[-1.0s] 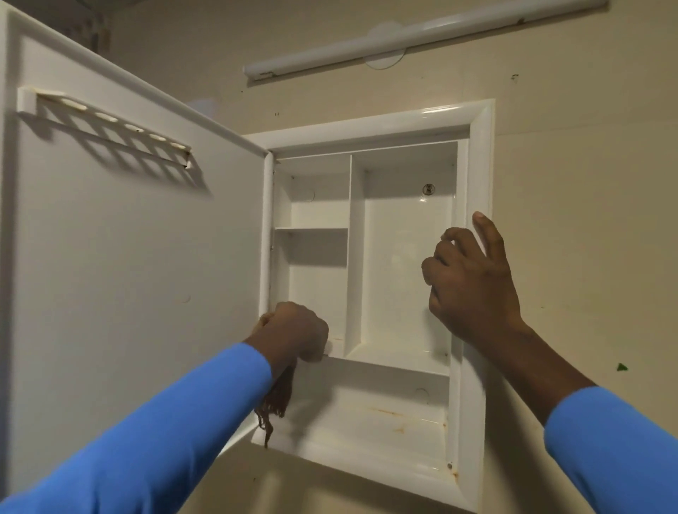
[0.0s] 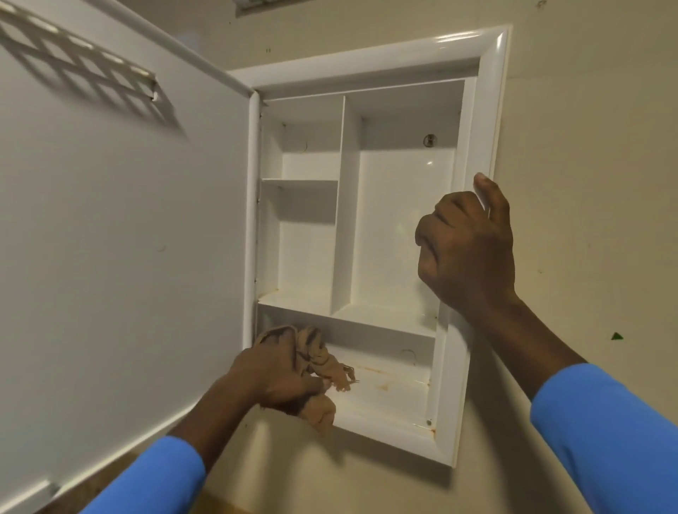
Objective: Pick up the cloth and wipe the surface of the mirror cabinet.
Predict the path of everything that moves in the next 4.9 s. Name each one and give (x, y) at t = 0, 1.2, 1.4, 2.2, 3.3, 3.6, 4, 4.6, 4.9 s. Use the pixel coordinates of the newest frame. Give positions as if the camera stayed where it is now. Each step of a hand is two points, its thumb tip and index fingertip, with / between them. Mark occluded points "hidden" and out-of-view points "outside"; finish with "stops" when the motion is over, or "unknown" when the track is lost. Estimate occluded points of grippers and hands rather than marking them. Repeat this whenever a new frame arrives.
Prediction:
brown cloth: (311, 371) (394, 392) (403, 410) (374, 379) (300, 368) (321, 351) (312, 343) (416, 389) (410, 410)
left hand: (328, 375)/(298, 345) (403, 373)/(393, 362) (416, 373)/(409, 385) (358, 352)/(359, 353) (297, 354)/(296, 342) (285, 319)/(295, 312) (262, 306)/(288, 289) (424, 352)/(429, 365) (422, 350)/(430, 365)
right hand: (439, 225)/(435, 235) (440, 222)/(437, 232) (435, 221)/(435, 229) (441, 247)/(447, 250) (435, 256)/(442, 258) (435, 253)/(438, 259) (430, 255)/(431, 256) (429, 264)/(420, 257) (423, 264)/(423, 259)

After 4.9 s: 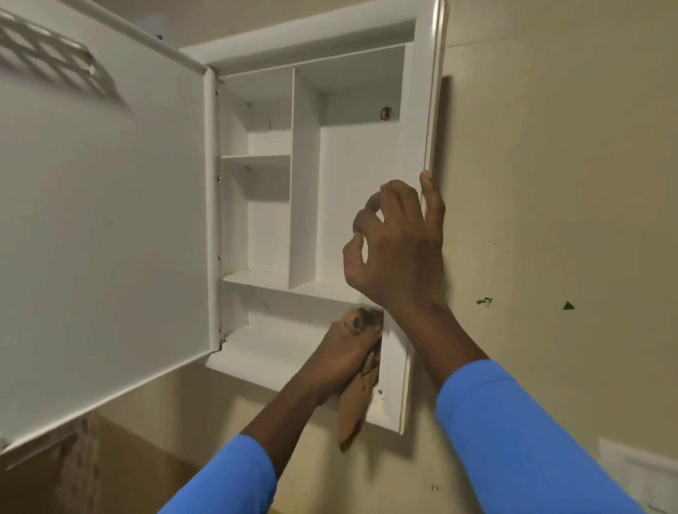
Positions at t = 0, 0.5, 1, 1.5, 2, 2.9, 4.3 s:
brown cloth: (361, 379) (370, 374) (270, 357) (122, 419) outside outside outside
white mirror cabinet door: (95, 217) (95, 217) (95, 217) (95, 217) (95, 217) (214, 203) hidden
left hand: (376, 322)/(383, 337) (373, 391)/(368, 356) (256, 352)/(256, 334) (168, 324)/(153, 287) outside (34, 332)/(3, 339) outside
right hand: (366, 234)/(369, 230) (354, 244)/(365, 237) (325, 285)/(344, 261) outside outside (221, 294)/(203, 279) outside

